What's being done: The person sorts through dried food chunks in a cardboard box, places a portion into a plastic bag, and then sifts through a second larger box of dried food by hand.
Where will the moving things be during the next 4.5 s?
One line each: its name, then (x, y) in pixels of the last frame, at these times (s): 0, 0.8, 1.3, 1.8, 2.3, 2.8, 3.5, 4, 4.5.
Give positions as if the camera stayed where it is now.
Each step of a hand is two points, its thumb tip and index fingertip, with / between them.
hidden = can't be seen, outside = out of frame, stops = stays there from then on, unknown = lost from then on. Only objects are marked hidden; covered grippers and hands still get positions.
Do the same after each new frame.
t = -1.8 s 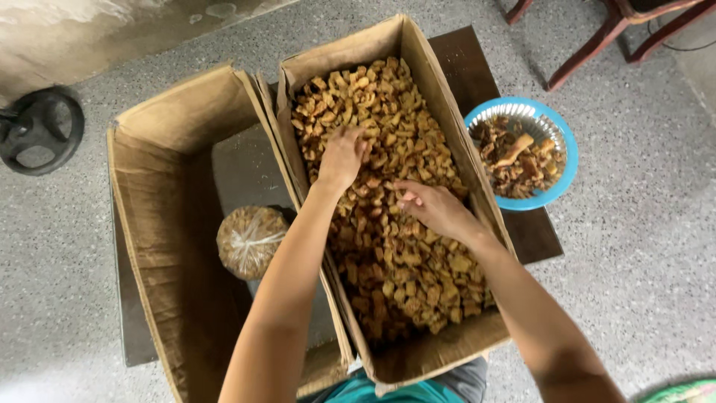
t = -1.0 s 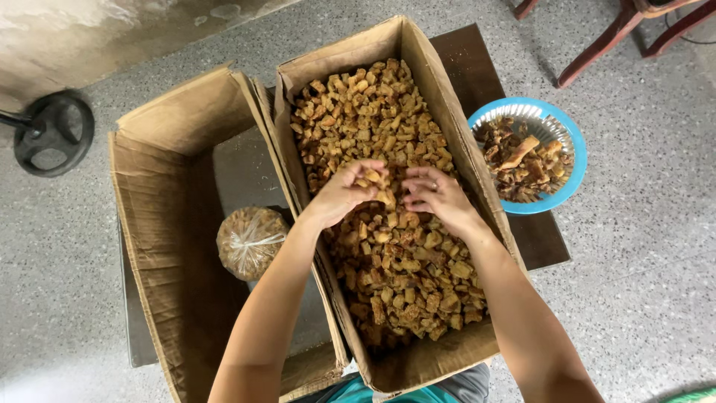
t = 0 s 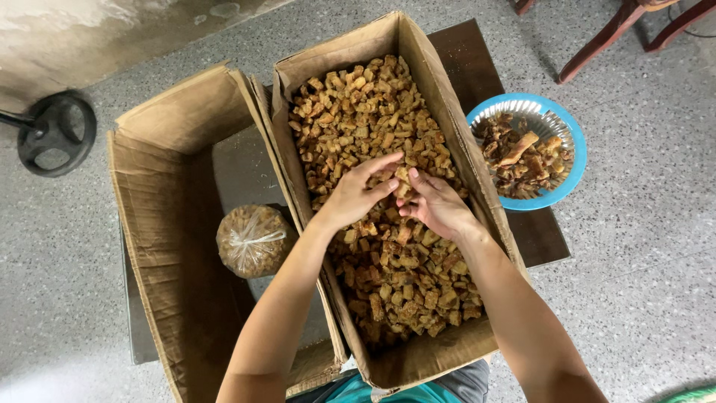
golden dried food chunk: hidden hidden hidden hidden (362, 90) (379, 133) (398, 177) (404, 188) (399, 184)
left hand: (394, 187)/(398, 158) (401, 186)/(407, 168) (406, 182)/(405, 172) (379, 149)/(392, 165) (355, 112)/(365, 91) (369, 134)/(378, 116) (392, 181)/(395, 161) (346, 145)/(367, 134) (350, 123)/(329, 111)
right hand: (414, 172)/(397, 181) (412, 182)/(399, 184) (407, 188)/(395, 189) (404, 190)/(399, 180) (415, 191)/(401, 175) (412, 181)/(408, 166) (403, 189)/(400, 177) stops

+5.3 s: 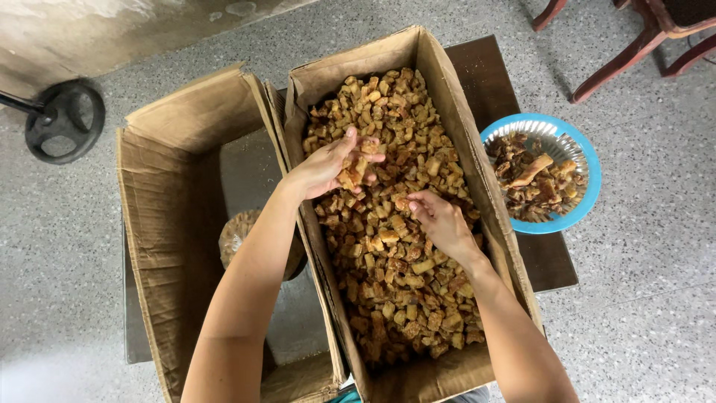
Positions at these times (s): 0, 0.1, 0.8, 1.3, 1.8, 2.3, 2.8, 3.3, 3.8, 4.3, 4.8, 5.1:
golden dried food chunk: (403, 204) (403, 204) (416, 195) hidden hidden hidden hidden hidden hidden hidden hidden hidden
handful of dried food chunks: (357, 166) (358, 166) (403, 178) hidden hidden hidden hidden hidden hidden hidden hidden hidden
handful of dried food chunks: hidden hidden hidden hidden hidden (384, 200) (363, 193) (366, 187) (414, 198) (411, 200) hidden hidden
left hand: (350, 128)/(376, 143) (349, 128)/(375, 139) (404, 194)/(422, 166) (387, 89)/(386, 78) (411, 137)/(390, 117) (379, 211)/(387, 196) (356, 171)/(380, 172) (351, 163)/(379, 164) (400, 204)/(405, 189) (402, 199)/(403, 182) (381, 183)/(396, 175) (421, 141)/(429, 110)
right hand: (413, 208)/(409, 200) (413, 208)/(408, 200) (417, 204)/(415, 193) (416, 199)/(421, 185) (429, 196)/(434, 176) (418, 207)/(426, 181) (410, 261)/(406, 238) (435, 199)/(423, 200) (448, 192)/(432, 188) (430, 213)/(425, 184) (403, 229)/(414, 195) (380, 272)/(360, 243)

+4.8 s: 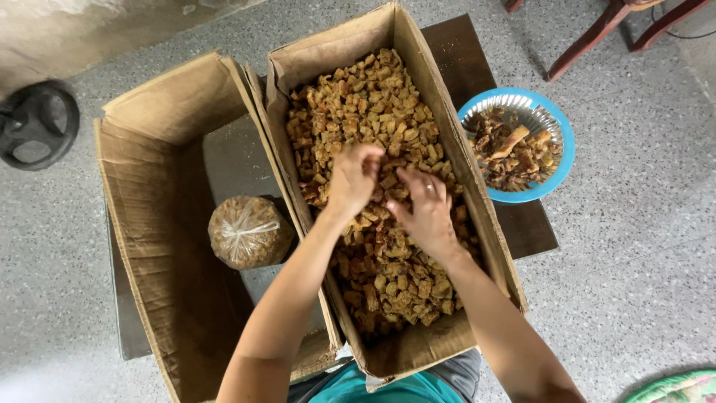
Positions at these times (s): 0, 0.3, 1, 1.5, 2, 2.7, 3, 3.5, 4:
golden dried food chunk: hidden hidden hidden hidden (423, 166) (407, 173) (412, 176) (420, 173) (426, 194)
left hand: (366, 162)/(381, 154) (403, 120)/(408, 90) (407, 178)/(409, 152) (369, 134)/(372, 116) (357, 185)/(356, 168) (389, 169)/(398, 156) (405, 173)/(405, 170) (416, 169)/(414, 177) (416, 178)/(421, 191)
right hand: (390, 205)/(399, 171) (370, 250)/(350, 222) (395, 205)/(410, 175) (419, 183)/(415, 180) (430, 174)/(424, 159) (422, 178)/(407, 171) (421, 177)/(411, 177) (429, 175)/(413, 179) (427, 183)/(417, 186)

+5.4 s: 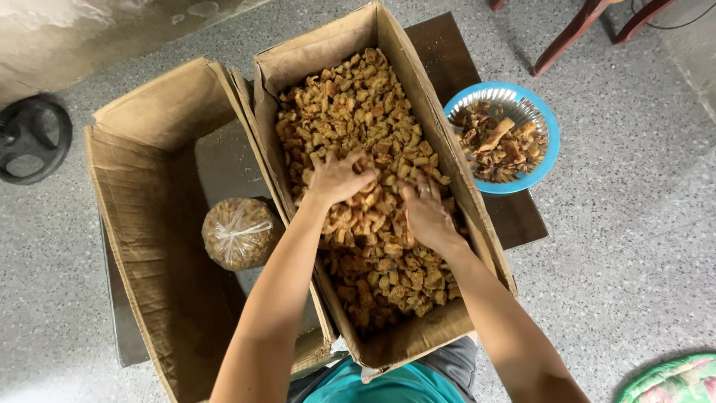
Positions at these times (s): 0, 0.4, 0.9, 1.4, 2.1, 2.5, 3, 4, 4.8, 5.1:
handful of dried food chunks: (356, 174) (344, 157) (357, 164) (356, 157) hidden hidden hidden hidden hidden hidden
left hand: (380, 172)/(365, 150) (358, 145)/(362, 135) (346, 141)/(371, 135) (348, 138)/(349, 117) (315, 160)/(315, 141) (342, 208)/(341, 183) (311, 201)/(299, 171) (314, 216)/(309, 189) (307, 228)/(300, 210) (320, 220)/(323, 202)
right hand: (422, 211)/(401, 182) (405, 228)/(403, 212) (425, 205)/(414, 198) (365, 283)/(347, 269) (354, 149)/(336, 125) (402, 160)/(389, 150) (392, 189)/(403, 150) (410, 119)/(388, 94) (388, 144)/(383, 130) (390, 135)/(378, 132)

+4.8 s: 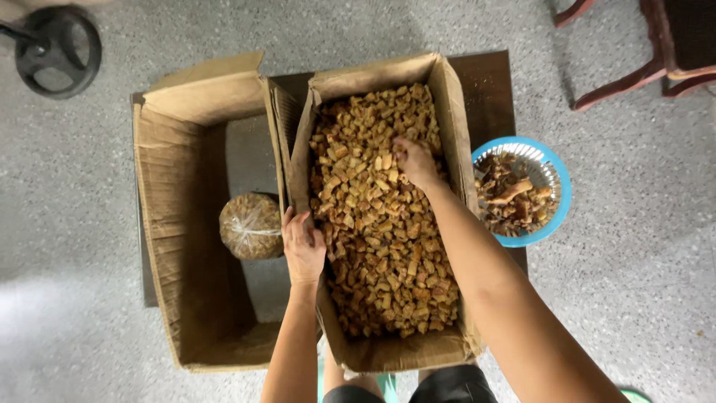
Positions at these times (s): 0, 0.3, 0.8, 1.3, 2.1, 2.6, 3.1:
golden dried food chunk: (397, 149) (392, 167) (385, 182) hidden hidden hidden hidden
left hand: (309, 231)/(305, 215) (321, 225)/(327, 211) (387, 184)/(389, 170) (367, 189)/(358, 174) (368, 190)/(351, 171) (371, 217)/(352, 193) (370, 212)/(356, 187)
right hand: (397, 155)/(395, 140) (399, 161)/(389, 153) (388, 188)/(385, 179) (424, 169)/(412, 130) (377, 129)/(392, 106) (385, 205)/(389, 183) (407, 199)/(417, 172)

